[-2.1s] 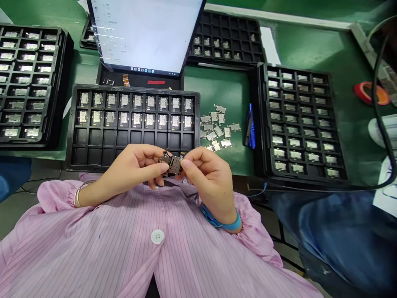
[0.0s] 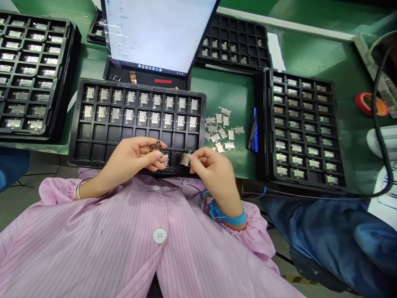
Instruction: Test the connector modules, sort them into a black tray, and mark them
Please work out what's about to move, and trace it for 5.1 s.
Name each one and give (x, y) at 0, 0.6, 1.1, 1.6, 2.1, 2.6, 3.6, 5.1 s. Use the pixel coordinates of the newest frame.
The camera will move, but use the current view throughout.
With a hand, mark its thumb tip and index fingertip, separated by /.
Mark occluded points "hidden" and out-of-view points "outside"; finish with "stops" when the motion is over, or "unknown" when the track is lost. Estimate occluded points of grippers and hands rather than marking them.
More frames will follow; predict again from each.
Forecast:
metal connector module: (156, 149) (139, 156) stops
metal connector module: hidden hidden hidden hidden (226, 152) (194, 162) (174, 160) (154, 140)
metal connector module: hidden (212, 151) (211, 152) (229, 154) (255, 161) (216, 165) (188, 162) (167, 142)
left hand: (165, 151)/(166, 146) (141, 154)/(140, 151) (182, 163)/(181, 165) (213, 155)/(213, 151) (217, 153)/(226, 149) (207, 160)/(197, 147) (172, 150)/(179, 150) (156, 137)/(157, 134)
right hand: (189, 156)/(193, 164) (218, 149)/(225, 152) (214, 152)/(224, 148) (222, 157)/(229, 153) (256, 161)/(257, 161) (221, 165)/(221, 176) (194, 162)/(195, 171) (170, 147)/(175, 148)

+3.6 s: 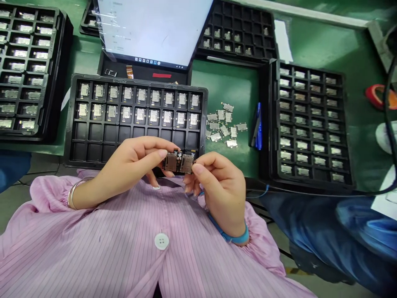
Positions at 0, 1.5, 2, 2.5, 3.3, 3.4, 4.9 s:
metal connector module: (172, 161) (153, 138) stops
metal connector module: (187, 164) (165, 141) stops
metal connector module: hidden hidden hidden hidden (197, 158) (196, 158) (134, 124)
metal connector module: hidden hidden (233, 142) (235, 149) (206, 159) (205, 159) (191, 139)
left hand: (170, 151)/(177, 151) (154, 136)/(155, 132) (201, 148)/(199, 147) (210, 137)/(216, 132) (207, 160)/(197, 153) (205, 160)/(194, 153) (138, 121)/(136, 118)
right hand: (193, 163)/(195, 173) (168, 146)/(173, 147) (232, 145)/(236, 141) (232, 150)/(243, 148) (214, 155)/(213, 166) (212, 155)/(211, 166) (196, 138)/(197, 149)

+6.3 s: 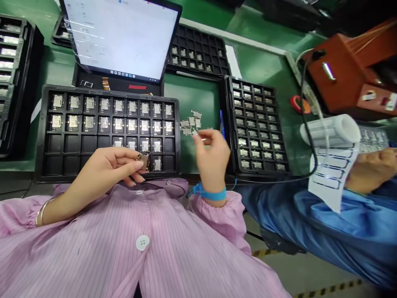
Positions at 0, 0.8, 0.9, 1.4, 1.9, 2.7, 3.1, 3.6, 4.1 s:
metal connector module: (143, 162) (141, 166) (141, 166) (140, 166) (140, 164) (140, 165) (139, 163) (89, 159) (103, 165)
metal connector module: hidden (196, 139) (196, 139) (202, 138) (151, 164) (151, 164) (149, 162) (172, 159) (168, 163)
left hand: (145, 162)/(144, 163) (136, 166)/(145, 158) (136, 166)/(145, 158) (135, 164)/(143, 157) (138, 164)/(144, 157) (138, 164)/(144, 156) (138, 162)/(143, 155) (88, 161)/(85, 166) (103, 168)/(94, 176)
right hand: (192, 137)/(195, 136) (194, 140)/(199, 139) (195, 140)/(200, 136) (200, 137)/(205, 136) (155, 159)/(164, 167) (158, 160)/(163, 168) (155, 159)/(161, 167) (177, 159)/(182, 166) (198, 143)/(202, 144)

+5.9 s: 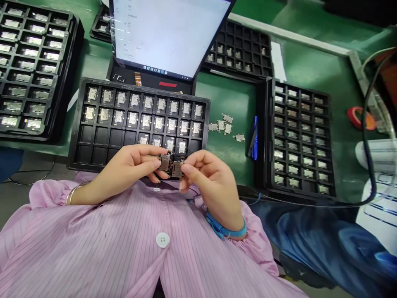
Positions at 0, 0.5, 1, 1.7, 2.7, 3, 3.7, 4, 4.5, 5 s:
metal connector module: (164, 162) (163, 165) (164, 165) (164, 164) (128, 134) (130, 140) stops
metal connector module: (177, 169) (173, 169) (175, 167) (176, 165) (196, 148) stops
metal connector module: (239, 137) (239, 137) (239, 137) (239, 137) (239, 137) (236, 138) (233, 145) (184, 167) (156, 163) (157, 166)
metal connector module: hidden hidden hidden hidden hidden hidden hidden hidden (231, 124) (174, 169)
left hand: (165, 161)/(169, 153) (172, 169)/(170, 158) (165, 160)/(169, 156) (164, 159)/(170, 155) (129, 131)/(130, 126) (131, 138)/(130, 136) (167, 160)/(166, 156) (174, 164)/(174, 167) (162, 156)/(165, 153) (163, 161)/(169, 155)
right hand: (181, 164)/(187, 170) (182, 162)/(182, 170) (179, 162)/(184, 172) (181, 162)/(186, 172) (200, 147)/(204, 155) (234, 142)/(236, 141) (227, 146)/(228, 148) (207, 139)/(202, 141) (232, 120)/(237, 118) (176, 165)/(181, 174)

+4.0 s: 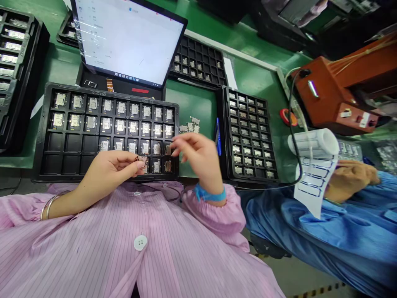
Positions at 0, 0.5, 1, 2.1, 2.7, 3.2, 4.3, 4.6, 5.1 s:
metal connector module: (141, 163) (125, 161) (127, 164) (133, 167) (134, 165) (135, 166) (74, 137) (90, 143) (88, 145)
metal connector module: hidden (197, 124) (143, 168) (147, 169) (146, 167) (145, 167) (120, 151) (96, 159) (83, 165)
left hand: (146, 163)/(147, 167) (134, 157)/(138, 154) (135, 162)/(141, 156) (136, 164)/(142, 158) (136, 162)/(145, 156) (136, 162)/(144, 157) (73, 135)/(73, 132) (87, 141)/(85, 142) (62, 143)/(62, 146)
right hand: (175, 138)/(172, 140) (198, 121)/(202, 119) (146, 164)/(153, 172) (152, 163)/(155, 172) (152, 161)/(156, 170) (151, 161)/(156, 171) (124, 148)/(128, 157) (100, 153)/(105, 161) (130, 141)/(136, 148)

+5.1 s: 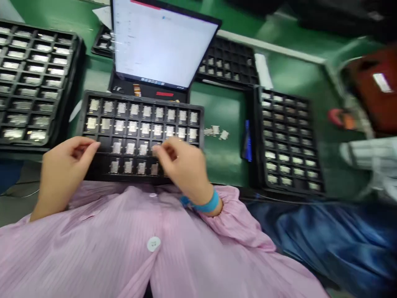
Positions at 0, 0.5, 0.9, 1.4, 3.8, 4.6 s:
metal connector module: (224, 135) (226, 141) (224, 139) (223, 137) (232, 146) (182, 175)
metal connector module: (208, 132) (208, 132) (212, 132) (230, 137) hidden (192, 177)
left hand: (99, 146)/(97, 148) (145, 167)/(141, 166) (160, 175)/(159, 175) (159, 175)/(158, 174) unknown
right hand: (158, 146)/(163, 153) (223, 143)/(230, 146) (216, 144)/(202, 133) (218, 139)/(220, 132) (215, 151)/(227, 151) (167, 181)/(178, 172)

